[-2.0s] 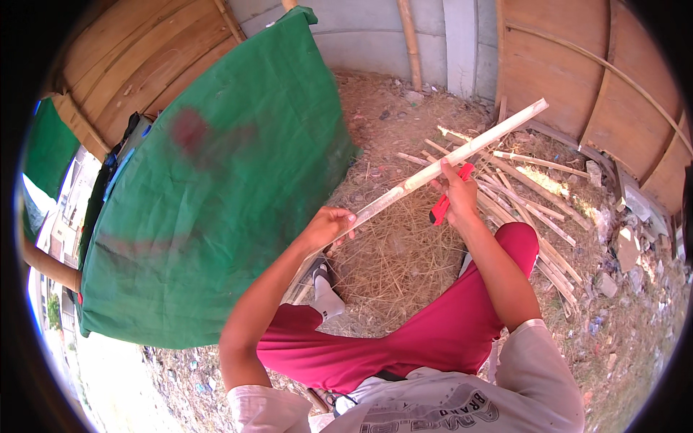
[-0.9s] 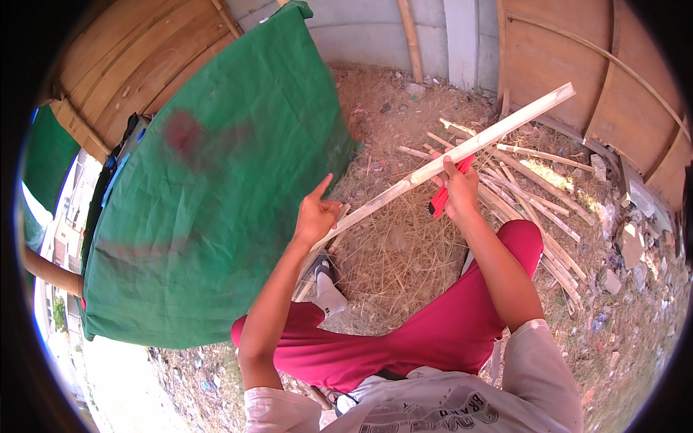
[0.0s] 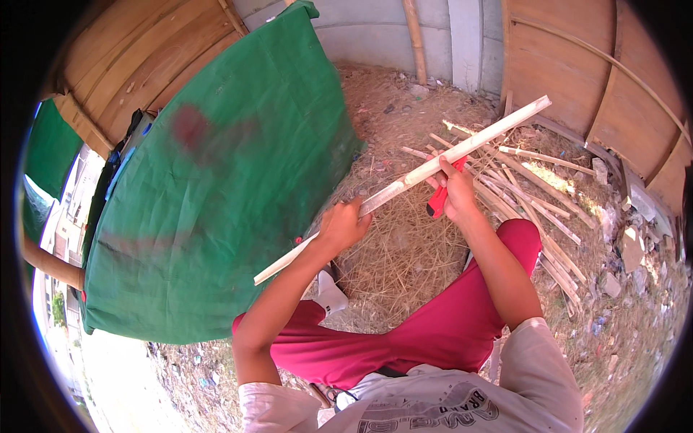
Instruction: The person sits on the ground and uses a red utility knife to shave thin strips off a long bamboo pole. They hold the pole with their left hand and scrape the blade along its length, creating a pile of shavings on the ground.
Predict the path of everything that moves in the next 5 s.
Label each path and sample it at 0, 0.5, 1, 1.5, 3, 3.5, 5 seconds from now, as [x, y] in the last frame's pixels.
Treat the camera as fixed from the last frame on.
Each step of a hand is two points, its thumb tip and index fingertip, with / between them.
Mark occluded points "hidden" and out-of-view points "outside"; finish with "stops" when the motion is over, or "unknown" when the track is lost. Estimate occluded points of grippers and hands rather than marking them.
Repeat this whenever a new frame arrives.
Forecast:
long flat bamboo strip: [405, 182] [367, 206] [342, 248] [354, 252] [356, 259] [356, 264] [358, 253]
red utility knife: [445, 188] [439, 190] [380, 219] [374, 247] [372, 262] [370, 261] [374, 253]
left hand: [369, 220]/[356, 207] [344, 250]/[327, 265] [347, 297]/[335, 307] [358, 291]/[346, 296] [351, 312]/[346, 312] [355, 315]/[352, 313] [353, 309]/[348, 310]
right hand: [440, 157]/[437, 155] [441, 170]/[437, 170] [384, 220]/[382, 210] [374, 254]/[378, 243] [368, 268]/[376, 261] [366, 267]/[374, 260] [369, 260]/[376, 251]

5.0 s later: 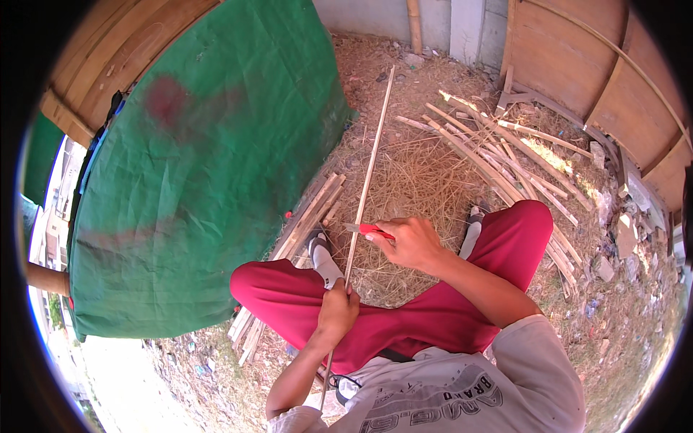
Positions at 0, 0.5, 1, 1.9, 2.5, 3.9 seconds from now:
long flat bamboo strip: [356, 229] [357, 226] [352, 239] [358, 258] [348, 277] [334, 282]
red utility knife: [376, 231] [379, 230] [375, 232] [401, 188] [400, 185] [411, 186]
left hand: [352, 291]/[347, 292] [345, 290]/[339, 288] [348, 296]/[342, 294] [346, 313]/[340, 310] [339, 338]/[333, 337] [338, 353]/[317, 347]
right hand: [371, 238]/[378, 228] [375, 238]/[382, 227] [372, 241]/[378, 229] [398, 194]/[403, 190] [396, 190]/[399, 185] [396, 189]/[405, 206]

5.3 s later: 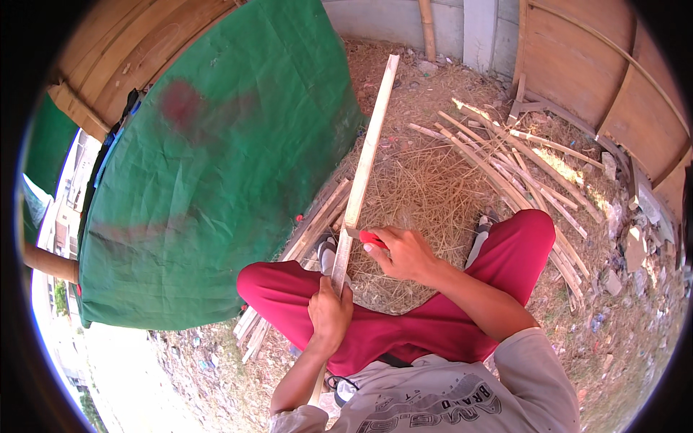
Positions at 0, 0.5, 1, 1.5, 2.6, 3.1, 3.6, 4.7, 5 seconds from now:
long flat bamboo strip: [350, 224] [355, 231] [354, 230] [350, 237] [350, 234] [355, 241] [362, 261] [347, 256] [352, 283]
red utility knife: [372, 239] [367, 244] [365, 251] [364, 242] [373, 237] [371, 240] [393, 203] [365, 245] [380, 216]
left hand: [346, 285]/[332, 284] [373, 294]/[349, 296] [366, 296]/[348, 298] [352, 295]/[348, 291] [343, 297]/[337, 296] [354, 305]/[349, 305] [352, 320]/[346, 319] [346, 317]/[342, 316] [348, 340]/[344, 337]
right hand: [369, 246]/[373, 234] [366, 250]/[371, 243] [363, 257]/[373, 250] [361, 248]/[372, 242] [368, 242]/[373, 237] [366, 248]/[373, 240] [389, 208]/[396, 207] [364, 247]/[374, 239] [378, 222]/[388, 220]

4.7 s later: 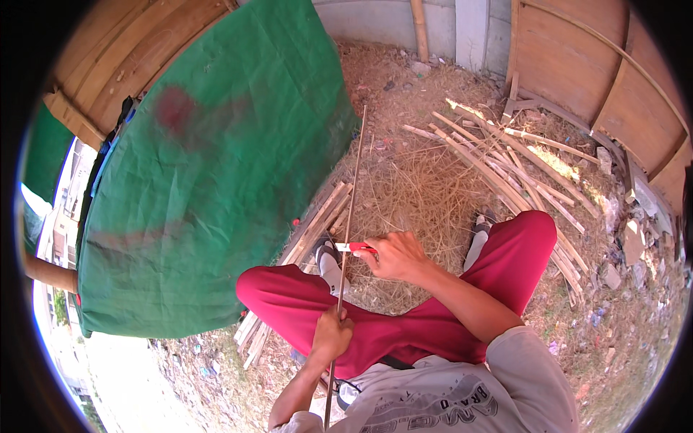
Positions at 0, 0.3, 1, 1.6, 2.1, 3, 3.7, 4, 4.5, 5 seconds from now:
long flat bamboo strip: [344, 260] [351, 287] [338, 322] [348, 263] [364, 248] [357, 228] [352, 244] [355, 244] [361, 262] [359, 290]
red utility knife: [363, 248] [376, 219] [446, 183] [392, 216] [397, 222] [383, 216] [368, 245] [370, 234] [394, 199] [413, 186]
left hand: [346, 320]/[342, 319] [348, 343]/[345, 341] [322, 385]/[313, 386] [358, 332]/[337, 329] [366, 320]/[353, 318] [368, 296]/[347, 303] [358, 290]/[350, 296] [360, 297]/[353, 300] [357, 323]/[347, 325] [342, 355]/[333, 356]
right hand: [362, 250]/[371, 242] [374, 224]/[384, 222] [441, 181]/[455, 188] [367, 224]/[371, 229] [370, 217]/[373, 224] [379, 219]/[383, 217] [366, 253]/[374, 243] [368, 239]/[377, 235] [392, 204]/[400, 203] [408, 191]/[423, 197]

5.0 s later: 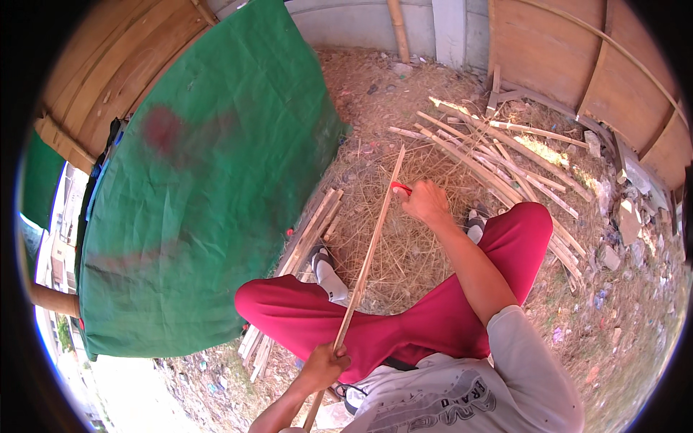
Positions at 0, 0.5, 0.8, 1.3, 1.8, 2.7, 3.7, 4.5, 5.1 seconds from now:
long flat bamboo strip: [356, 294] [351, 315] [337, 305] [344, 277] [356, 259] [358, 231] [355, 269] [350, 315] [314, 341]
red utility knife: [402, 187] [436, 161] [432, 163] [423, 170] [404, 194] [376, 226] [380, 210] [417, 182] [438, 180]
left hand: [346, 360]/[337, 362] [338, 383]/[324, 382] [333, 371]/[315, 367] [341, 353]/[317, 345] [350, 341]/[327, 333] [351, 291]/[338, 302] [354, 322]/[342, 335] [338, 370]/[327, 378] [313, 390]/[310, 396]
right hand: [397, 193]/[413, 197] [437, 163]/[451, 165] [472, 183]/[476, 178] [404, 168]/[423, 187] [382, 195]/[385, 204] [382, 232]/[383, 225] [383, 215]/[387, 208] [418, 182]/[434, 186] [436, 180]/[449, 182]

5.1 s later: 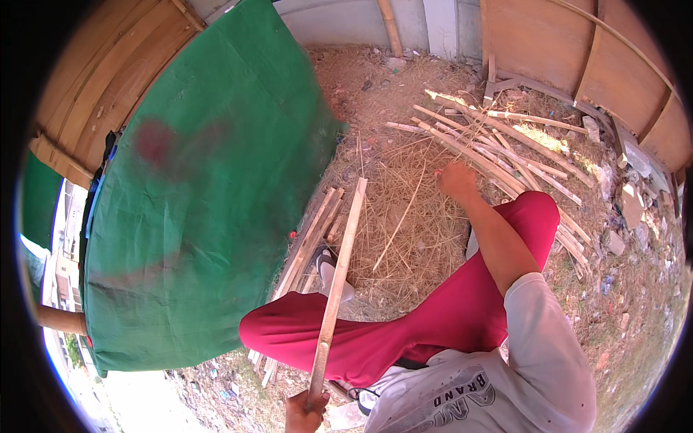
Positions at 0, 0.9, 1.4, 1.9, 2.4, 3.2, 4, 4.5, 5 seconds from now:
long flat bamboo strip: [324, 343] [353, 246] [349, 257] [350, 308] [346, 334] [323, 347] [354, 236] [366, 229] [361, 226]
red utility knife: [440, 173] [377, 244] [371, 247] [397, 199] [400, 199] [407, 195] [417, 189] [421, 187] [419, 183]
left hand: [325, 393]/[323, 399] [360, 305]/[355, 317] [357, 314]/[351, 326] [350, 364]/[346, 373] [345, 388]/[343, 394] [325, 399]/[323, 404] [322, 316]/[318, 319] [315, 292]/[310, 283] [308, 290]/[304, 283]
right hand: [437, 174]/[450, 175] [374, 251]/[379, 244] [371, 254]/[373, 243] [395, 206]/[401, 206] [398, 202]/[404, 203] [433, 201]/[441, 201] [391, 179]/[393, 195] [398, 172]/[394, 180] [399, 169]/[390, 168]

